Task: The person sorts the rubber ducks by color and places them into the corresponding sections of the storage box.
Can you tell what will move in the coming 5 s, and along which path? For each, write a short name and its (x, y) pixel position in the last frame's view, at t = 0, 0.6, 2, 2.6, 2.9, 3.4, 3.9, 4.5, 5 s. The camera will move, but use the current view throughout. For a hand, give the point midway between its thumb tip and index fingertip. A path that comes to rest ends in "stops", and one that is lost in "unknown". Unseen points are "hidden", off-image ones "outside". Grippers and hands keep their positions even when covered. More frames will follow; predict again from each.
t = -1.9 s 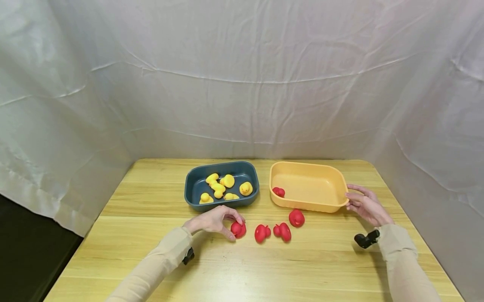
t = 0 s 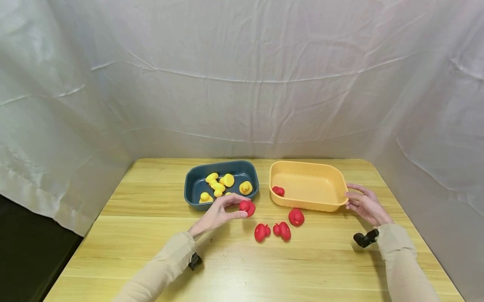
red rubber duck: (247, 208) (258, 201) (278, 186) (288, 184) (291, 183) (294, 181) (292, 191) stops
left hand: (250, 209) (260, 201) (281, 186) (291, 183) (295, 183) (298, 182) (290, 180) (274, 195) (265, 208)

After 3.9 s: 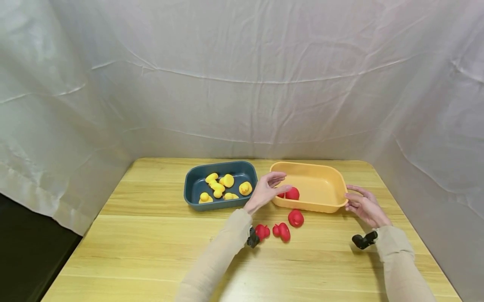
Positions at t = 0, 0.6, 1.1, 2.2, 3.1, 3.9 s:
left hand: (290, 181) (273, 195) (265, 208) (264, 226) (267, 232) (266, 235)

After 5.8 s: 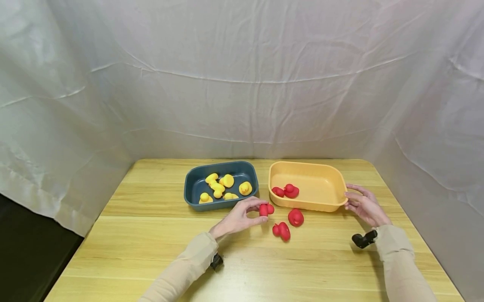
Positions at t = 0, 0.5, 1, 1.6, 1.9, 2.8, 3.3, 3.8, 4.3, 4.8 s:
red rubber duck: (265, 210) (270, 204) (276, 197) (287, 191) (292, 188) (301, 182) (305, 182) (322, 187) stops
left hand: (270, 211) (274, 206) (280, 200) (291, 193) (296, 189) (306, 183) (310, 183) (311, 184) (303, 194) (287, 210)

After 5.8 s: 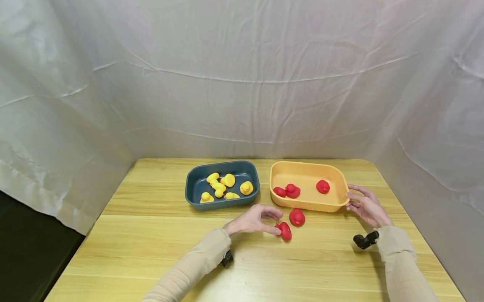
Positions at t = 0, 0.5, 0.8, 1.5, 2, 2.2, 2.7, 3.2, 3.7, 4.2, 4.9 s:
red rubber duck: (284, 232) (284, 232) (284, 232) (284, 231) (283, 231) (283, 231) (282, 228) (281, 224) (279, 216) (281, 206) (289, 196)
left hand: (283, 224) (284, 227) (284, 229) (286, 229) (287, 229) (287, 230) (286, 227) (284, 224) (283, 215) (284, 206) (290, 193)

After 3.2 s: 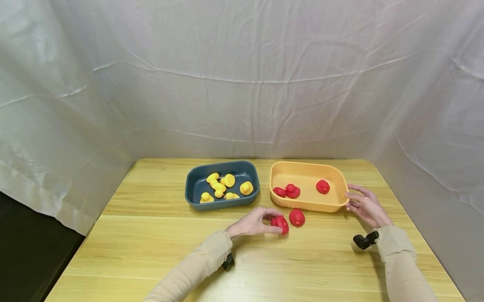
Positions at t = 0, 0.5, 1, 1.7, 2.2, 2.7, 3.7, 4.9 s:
red rubber duck: (281, 224) (279, 216) (280, 207) (289, 196) (297, 191) (305, 190) (307, 198) (307, 198)
left hand: (284, 224) (283, 215) (284, 206) (290, 193) (299, 188) (305, 186) (303, 192) (297, 217)

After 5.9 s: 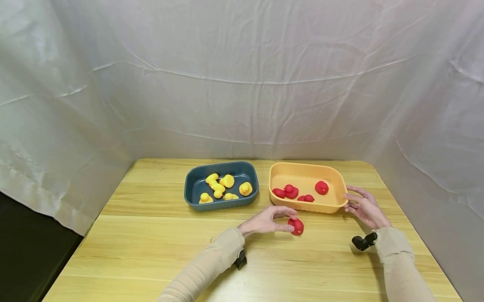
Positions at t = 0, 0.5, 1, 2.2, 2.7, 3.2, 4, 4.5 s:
red rubber duck: (296, 226) (297, 228) (296, 229) (297, 229) (296, 227) (292, 221) (288, 203) (286, 193)
left hand: (297, 222) (299, 228) (302, 229) (302, 231) (299, 226) (294, 220) (289, 201) (288, 191)

